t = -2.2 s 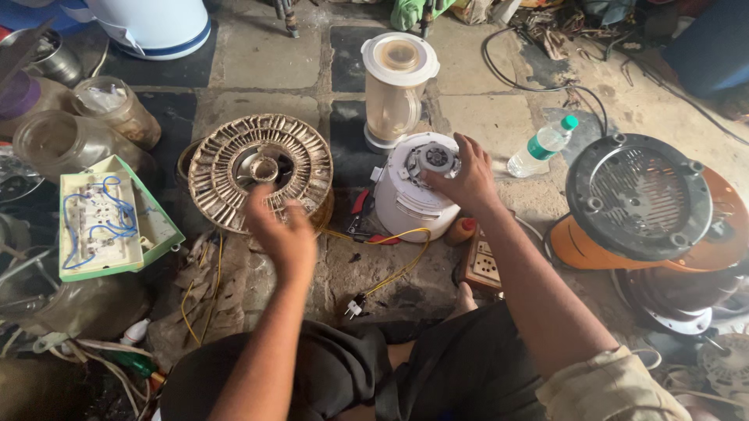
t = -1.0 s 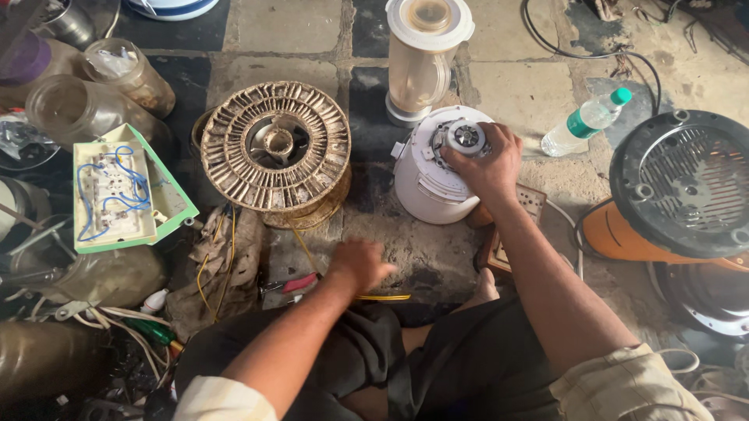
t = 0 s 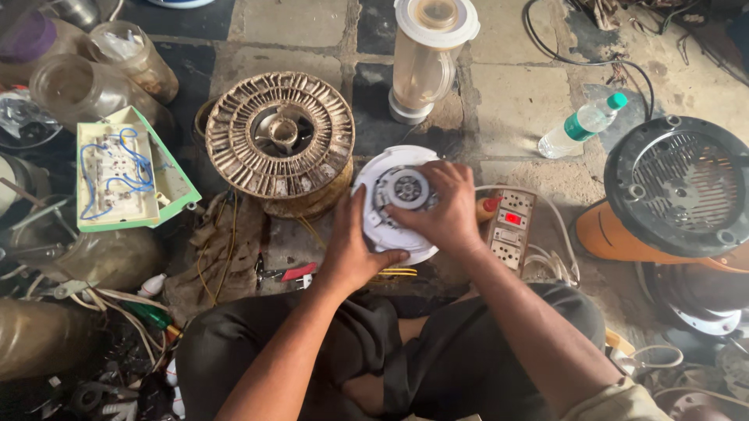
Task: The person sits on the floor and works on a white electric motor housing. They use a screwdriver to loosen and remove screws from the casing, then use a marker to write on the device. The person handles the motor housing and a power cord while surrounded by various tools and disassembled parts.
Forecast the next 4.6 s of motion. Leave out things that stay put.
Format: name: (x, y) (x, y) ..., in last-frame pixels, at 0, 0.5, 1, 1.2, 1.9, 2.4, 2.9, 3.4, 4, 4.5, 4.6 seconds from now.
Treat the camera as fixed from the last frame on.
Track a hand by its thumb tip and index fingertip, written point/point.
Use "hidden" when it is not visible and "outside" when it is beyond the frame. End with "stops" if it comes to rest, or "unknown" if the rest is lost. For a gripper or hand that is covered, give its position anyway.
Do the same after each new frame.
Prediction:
white motor housing: (398, 205) (376, 220) (380, 219) (380, 218) (384, 221) (389, 210) (394, 205) (385, 218) (392, 218) (389, 220) (396, 221)
left hand: (406, 260)/(362, 187) (385, 280)/(352, 190) (387, 280)/(351, 190) (387, 281)/(351, 190) (387, 277)/(350, 190) (396, 237)/(345, 178) (390, 240)/(340, 168) (353, 206)/(343, 188) (413, 238)/(379, 183) (380, 216)/(352, 181) (369, 214)/(346, 186)
right hand: (394, 211)/(414, 173) (371, 231)/(393, 190) (368, 229)/(393, 193) (368, 226)/(395, 193) (476, 201)/(470, 191) (439, 198)/(435, 181) (444, 193)/(441, 174) (444, 191)/(409, 206) (430, 206)/(407, 211) (436, 222)/(421, 226) (448, 220)/(438, 226)

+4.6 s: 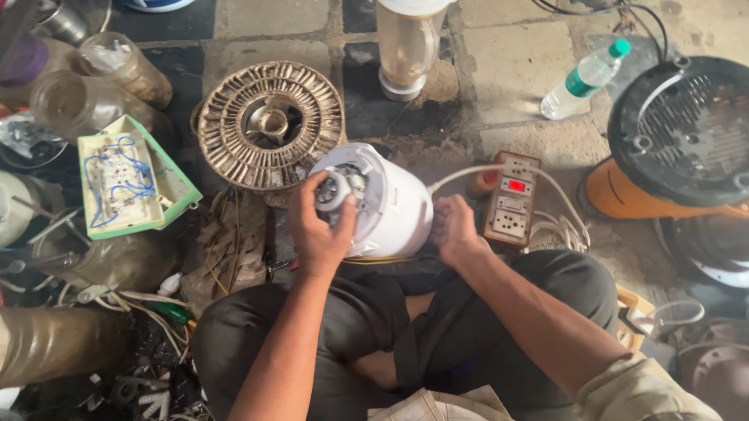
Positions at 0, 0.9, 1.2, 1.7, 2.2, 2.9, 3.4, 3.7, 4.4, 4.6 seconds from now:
white motor housing: (377, 203) (407, 211) (406, 208) (422, 214) (423, 219) (427, 233) (432, 237) (430, 234) (419, 234) (414, 234)
white power cord: (557, 232) (557, 232) (557, 232) (557, 232) (557, 232) (557, 232) (557, 232) (607, 238) (546, 231) (546, 231)
left hand: (349, 199)/(322, 173) (340, 207)/(366, 193) (343, 210)/(360, 197) (341, 208)/(379, 200) (351, 204)/(379, 202) (346, 206)/(358, 219) (355, 207)/(364, 214) (358, 201)/(365, 219) (350, 206)/(364, 221) (348, 205)/(361, 214)
right hand: (443, 197)/(434, 204) (386, 278)/(383, 216) (393, 268)/(394, 206) (398, 247)/(406, 191) (400, 243)/(406, 192) (464, 213)/(466, 197) (527, 230)/(542, 206) (589, 169)/(619, 133) (484, 213)/(489, 201) (458, 219)/(479, 204)

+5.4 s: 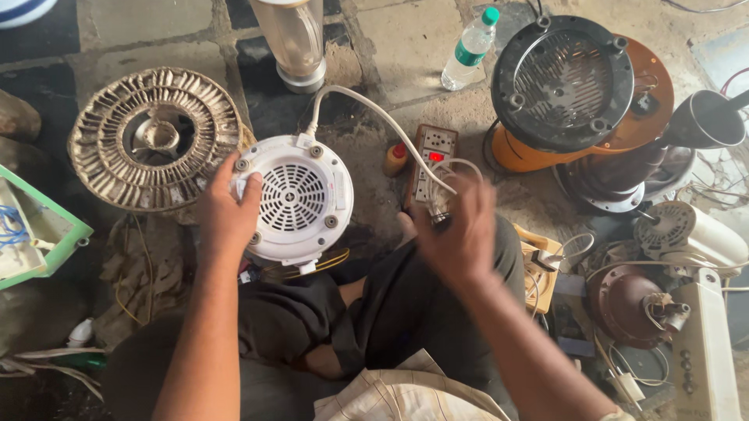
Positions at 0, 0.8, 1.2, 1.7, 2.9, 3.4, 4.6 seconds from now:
white motor housing: (290, 201) (297, 203) (298, 205) (275, 227) (278, 208) (280, 209) (288, 196)
white power cord: (451, 189) (501, 162) (514, 199) (334, 265) stops
wooden socket board with red light: (432, 167) (451, 125) (419, 167) stops
small oil bottle with red nozzle: (396, 158) (396, 158) (396, 158) (396, 158) (401, 101) stops
left hand: (257, 177)/(237, 154) (265, 178)/(243, 150) (267, 180)/(244, 152) (245, 200)/(224, 169) (248, 188)/(223, 161) (248, 189)/(222, 162) (255, 183)/(216, 165)
right hand: (418, 211)/(447, 185) (537, 51)/(539, 43) (552, 65)/(535, 72) (426, 175)/(425, 163) (397, 104)/(413, 85) (396, 79)/(420, 54) (439, 167)/(440, 152)

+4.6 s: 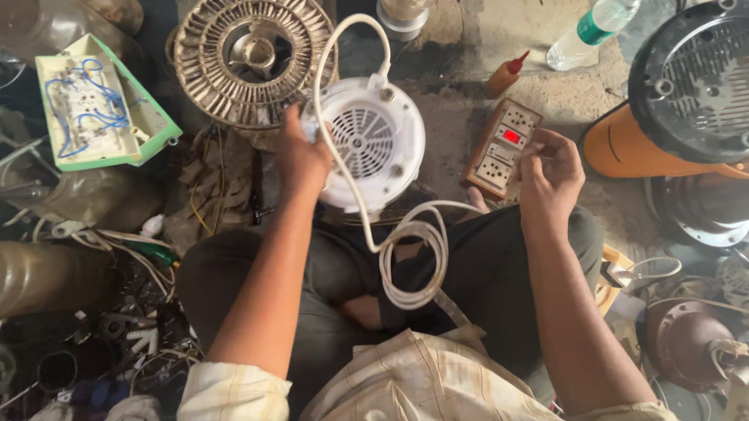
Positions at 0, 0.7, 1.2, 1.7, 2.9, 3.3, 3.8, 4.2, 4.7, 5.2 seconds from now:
white motor housing: (363, 146) (383, 132) (355, 129) (364, 142) (364, 141) (355, 139) (333, 141) (357, 143) (341, 137) (341, 137)
crumpled newspaper sheet: hidden hidden (521, 303) (521, 303) (521, 303) (521, 303) (521, 303) (521, 303) (521, 303) (506, 312)
left hand: (334, 125)/(301, 98) (350, 129)/(325, 88) (318, 126)/(300, 88) (325, 139)/(310, 99) (330, 134)/(305, 98) (324, 136)/(284, 96) (311, 137)/(268, 101) (325, 129)/(300, 86) (278, 96)/(277, 83) (235, 140)/(238, 129)
right hand: (531, 151)/(537, 135) (597, 218)/(599, 201) (482, 295)/(488, 276) (481, 309)/(478, 294) (322, 250)/(316, 245) (326, 244)/(319, 233) (332, 233)/(330, 221) (361, 281)/(345, 266) (570, 304)/(572, 287) (463, 350)/(458, 321)

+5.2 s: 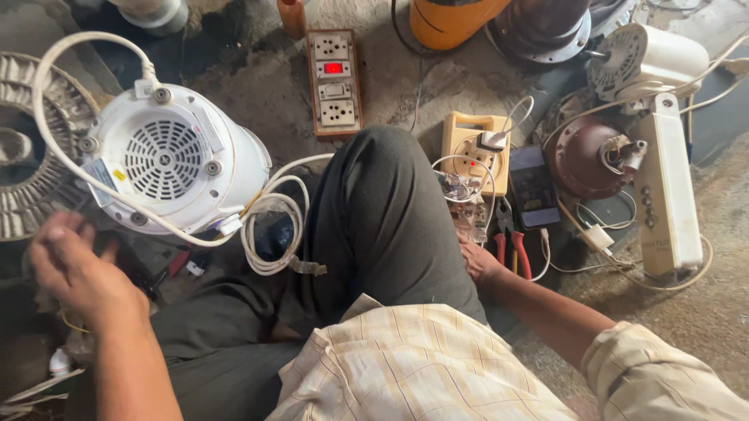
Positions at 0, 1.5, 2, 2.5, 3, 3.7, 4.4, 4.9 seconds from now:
white motor housing: (173, 161) (173, 161) (173, 161) (173, 161) (173, 161) (173, 161) (187, 159) (182, 174)
crumpled newspaper sheet: (465, 213) (499, 84) (490, 67) (493, 81) (469, 88) stops
black marker with blue tip: hidden (295, 321) (242, 263) (245, 249) (249, 277) (247, 285) (312, 36) (291, 132)
left hand: (55, 232)/(59, 217) (316, 317)/(311, 309) (268, 259)/(264, 264) (247, 254)/(262, 247) (228, 273)/(222, 252) (152, 293)/(174, 275) (131, 151)/(117, 164) (117, 166)/(109, 173)
right hand: (439, 269)/(423, 248) (559, 40)/outside (540, 28)/outside (516, 45)/(503, 24) (433, 83)/(416, 54) (267, 290)/(267, 278) (289, 47)/(282, 37) (278, 122)/(267, 126)

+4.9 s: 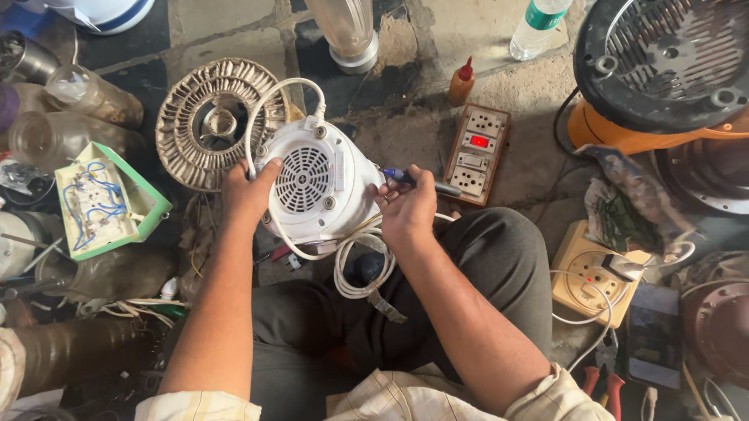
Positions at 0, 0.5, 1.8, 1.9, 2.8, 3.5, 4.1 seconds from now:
black marker with blue tip: (421, 181) (455, 180) (398, 184) stops
right hand: (414, 169)/(403, 169) (435, 163)/(436, 162) (368, 176)/(374, 175) (371, 175)/(376, 175) (379, 175)/(383, 176) (371, 174)/(374, 177) (370, 175)/(373, 180)

